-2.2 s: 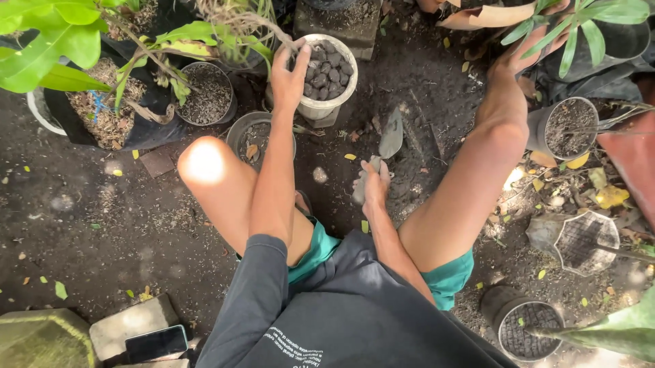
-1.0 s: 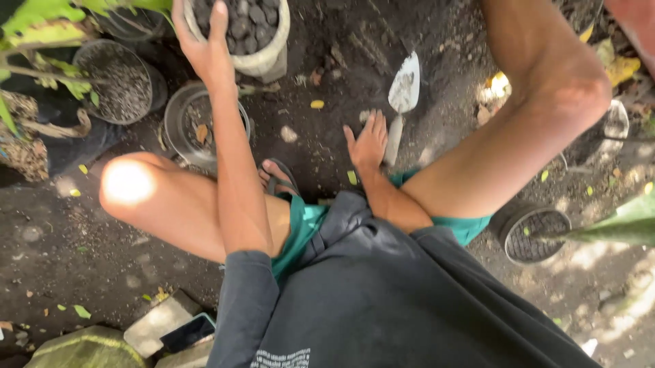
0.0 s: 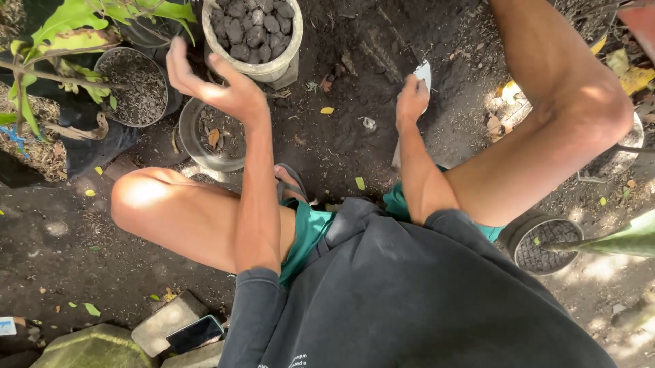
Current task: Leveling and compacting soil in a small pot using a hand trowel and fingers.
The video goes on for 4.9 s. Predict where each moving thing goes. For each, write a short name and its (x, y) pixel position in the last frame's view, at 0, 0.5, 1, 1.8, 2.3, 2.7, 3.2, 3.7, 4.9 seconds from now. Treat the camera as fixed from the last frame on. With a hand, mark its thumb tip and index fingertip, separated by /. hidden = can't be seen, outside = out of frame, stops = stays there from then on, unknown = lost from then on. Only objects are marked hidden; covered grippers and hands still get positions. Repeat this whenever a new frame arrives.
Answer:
small white pot of soil with a trailing plant: (253, 31) (253, 31) (253, 31) (253, 31) (253, 31) (253, 31) outside (254, 2) (263, 11)
left hand: (214, 57)/(179, 41) (375, 113)/(378, 96) (339, 76)/(340, 64) (345, 33)/(335, 15) outside outside outside (313, 50)/outside (292, 47)/(274, 18)
right hand: (414, 78)/(406, 88) (383, 91)/(394, 87) (370, 71)/(386, 63) outside (260, 12)/outside (272, 34)/outside (276, 21)/outside outside (298, 3)/outside

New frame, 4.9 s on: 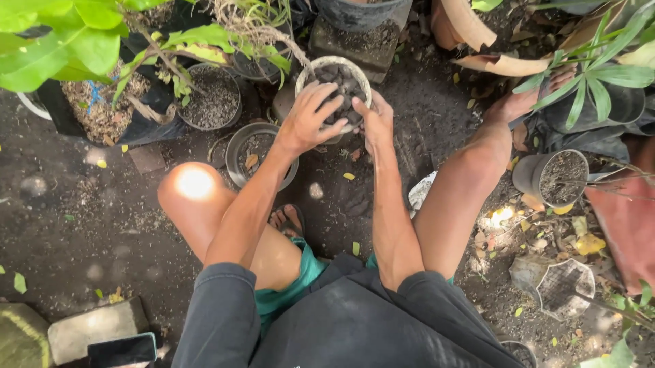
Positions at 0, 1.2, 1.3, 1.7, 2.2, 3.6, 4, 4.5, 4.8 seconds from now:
small white pot of soil with a trailing plant: (334, 92) (331, 88) (332, 91) (332, 95) (407, 136) (406, 182) (413, 186) stops
metal hand trowel: (421, 194) (421, 194) (421, 194) (421, 194) (421, 194) (428, 193) (491, 210) (470, 219) (547, 237)
left hand: (345, 121)/(341, 98) (335, 92)/(293, 68) (338, 93)/(295, 66) (326, 96)/(307, 73) (391, 124)/(389, 107) (404, 147)/(403, 148) (422, 147)/(412, 154) (406, 145)/(403, 151) (401, 144)/(408, 158)
right hand: (355, 98)/(361, 87) (350, 97)/(361, 88) (366, 88)/(364, 88) (349, 95)/(357, 95) (457, 138)/(434, 123) (414, 213)/(432, 219) (457, 227)/(454, 217) (427, 232)/(427, 235) (476, 242)/(471, 239)

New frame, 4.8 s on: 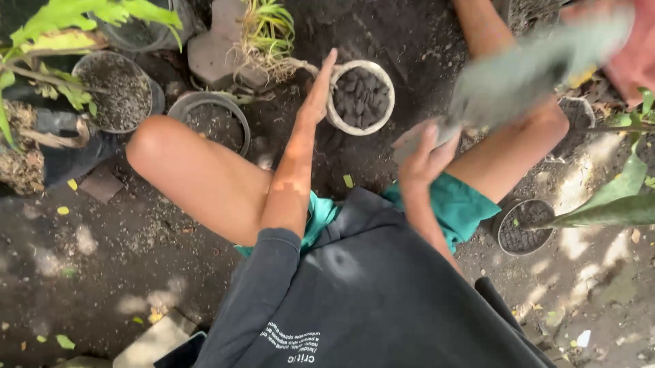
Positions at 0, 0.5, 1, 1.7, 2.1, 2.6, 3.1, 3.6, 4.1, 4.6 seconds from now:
metal hand trowel: (501, 87) (383, 102) (352, 103) (354, 107) (359, 106) (370, 111) (440, 74) (488, 88) (370, 111) (370, 99)
left hand: (330, 56)/(348, 69) (325, 54)/(348, 73) (321, 55)/(349, 67) (320, 56)/(342, 69) (327, 57)/(328, 60) (328, 62)/(334, 62) (330, 64)/(326, 65) (333, 62)/(327, 65) (330, 67)/(332, 81) (332, 65)/(330, 71)
right hand: (433, 126)/(430, 125) (365, 136)/(373, 132) (353, 143)/(373, 150) (355, 142)/(377, 135) (358, 149)/(381, 145) (369, 140)/(391, 143) (413, 118)/(422, 111) (426, 127)/(428, 124) (368, 150)/(386, 144) (375, 142)/(394, 149)

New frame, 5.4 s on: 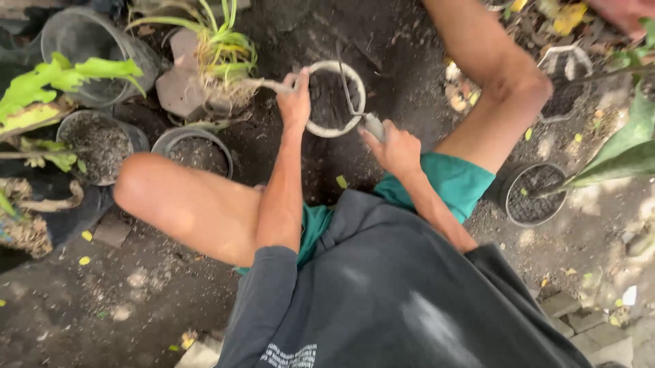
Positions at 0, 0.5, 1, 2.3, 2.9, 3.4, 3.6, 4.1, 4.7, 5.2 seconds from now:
metal hand trowel: (351, 94) (397, 67) (363, 97) (368, 76) (330, 94) (380, 71) (349, 94) (350, 75) (364, 76) (385, 93)
left hand: (304, 72)/(306, 80) (303, 77)/(307, 90) (302, 72)/(306, 85) (300, 86)/(312, 80) (300, 79)/(322, 75) (310, 92)/(323, 85) (307, 88)/(318, 82) (288, 88)/(301, 81) (297, 88)/(308, 85) (290, 90)/(304, 83)
right hand: (363, 134)/(388, 134) (385, 115)/(399, 115) (366, 137)/(388, 137) (357, 133)/(370, 131) (340, 139)/(360, 139) (360, 120)/(372, 123) (351, 134)/(364, 141) (341, 132)/(350, 128) (369, 136)/(370, 140) (375, 155)/(368, 147)

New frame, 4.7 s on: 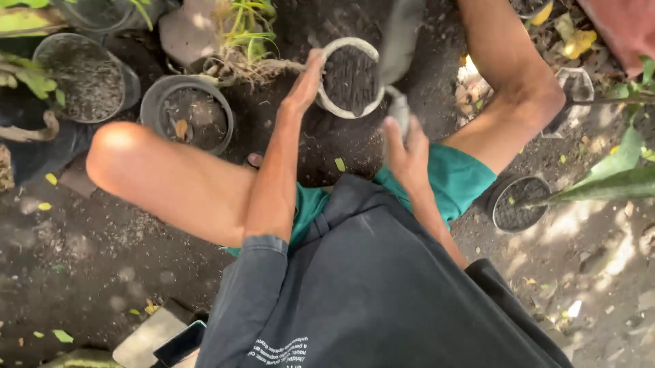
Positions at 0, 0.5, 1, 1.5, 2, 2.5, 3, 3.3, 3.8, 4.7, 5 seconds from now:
metal hand trowel: (397, 59) (411, 81) (372, 93) (441, 70) (378, 80) (425, 64) (362, 84) (359, 90) (413, 67) (403, 69) (420, 80)
left hand: (319, 57)/(329, 56) (309, 57)/(324, 53) (304, 55)/(319, 53) (305, 57)/(321, 55) (306, 53)/(321, 51) (310, 55)/(318, 54) (315, 54)/(323, 61) (324, 52)/(327, 67) (329, 41)/(326, 59) (321, 33)/(319, 53) (316, 41)/(318, 69)
right hand: (390, 124)/(388, 128) (387, 144)/(382, 134) (375, 141)/(376, 159) (413, 127)/(409, 128) (376, 130)/(394, 136) (396, 122)/(409, 124) (363, 139)/(387, 123) (358, 144)/(384, 129) (374, 131)/(379, 127) (372, 129)/(385, 127) (384, 133)/(397, 125)

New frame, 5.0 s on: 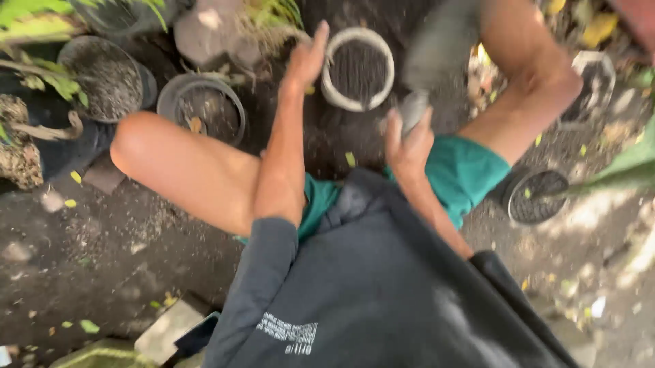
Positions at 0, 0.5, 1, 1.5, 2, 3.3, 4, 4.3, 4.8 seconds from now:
small white pot of soil with a trailing plant: (357, 70) (355, 56) (351, 60) (345, 61) (342, 55) (340, 64) (354, 78) (355, 70) (354, 71)
metal hand trowel: (430, 61) (365, 71) (422, 52) (371, 67) (369, 57) (413, 7) (431, 41) (503, 2) (404, 57)
left hand: (323, 27)/(325, 56) (317, 13)/(316, 38) (326, 26)/(319, 46) (325, 37)/(314, 49) (355, 92)/(349, 51) (325, 20)/(319, 20) (331, 57)/(342, 34) (328, 55)/(343, 37) (328, 52)/(340, 30)
right hand: (393, 117)/(407, 109) (375, 126)/(394, 128) (392, 106)/(400, 102) (380, 118)/(392, 136) (377, 108)/(381, 128) (396, 67)/(389, 82) (398, 84)/(401, 80) outside (377, 59)/(384, 61)

